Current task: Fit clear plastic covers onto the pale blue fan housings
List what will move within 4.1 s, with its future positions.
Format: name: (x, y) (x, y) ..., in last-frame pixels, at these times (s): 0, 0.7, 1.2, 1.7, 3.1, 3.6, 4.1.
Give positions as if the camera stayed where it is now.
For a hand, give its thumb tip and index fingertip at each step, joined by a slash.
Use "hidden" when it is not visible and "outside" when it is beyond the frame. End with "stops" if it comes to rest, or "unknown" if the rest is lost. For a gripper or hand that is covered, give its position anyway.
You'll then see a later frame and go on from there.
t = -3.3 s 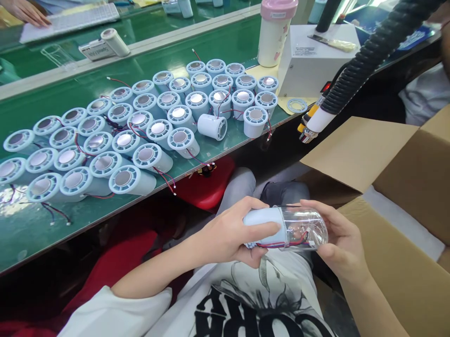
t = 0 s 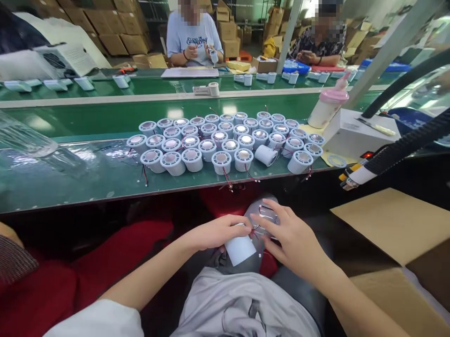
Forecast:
clear plastic cover: (264, 219) (276, 232) (275, 241) (275, 242) (278, 250) (277, 249) (279, 245)
pale blue fan housing: (240, 247) (255, 236) (263, 239) (266, 239) (267, 248) (267, 246) (269, 242)
left hand: (255, 231)/(252, 237) (265, 235)/(269, 235) (268, 265)/(276, 225) (265, 262)/(273, 219) (259, 281)/(275, 227) (262, 274)/(274, 228) (261, 275)/(271, 217)
right hand: (269, 232)/(252, 219) (277, 242)/(269, 243) (279, 229)/(286, 250) (277, 262)/(275, 231) (284, 227)/(276, 245) (281, 224)/(273, 265) (281, 268)/(276, 230)

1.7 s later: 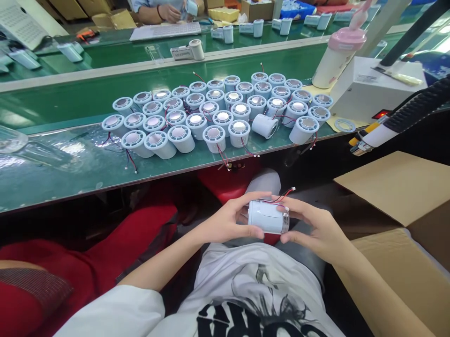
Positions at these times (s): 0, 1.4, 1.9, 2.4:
clear plastic cover: (276, 218) (279, 227) (278, 225) (281, 222)
left hand: (267, 240)/(273, 195) (261, 258)/(275, 204) (264, 252)/(275, 205) (263, 253)/(271, 194)
right hand: (279, 237)/(276, 208) (285, 204)/(277, 221) (282, 200)/(274, 240) (283, 244)/(277, 207)

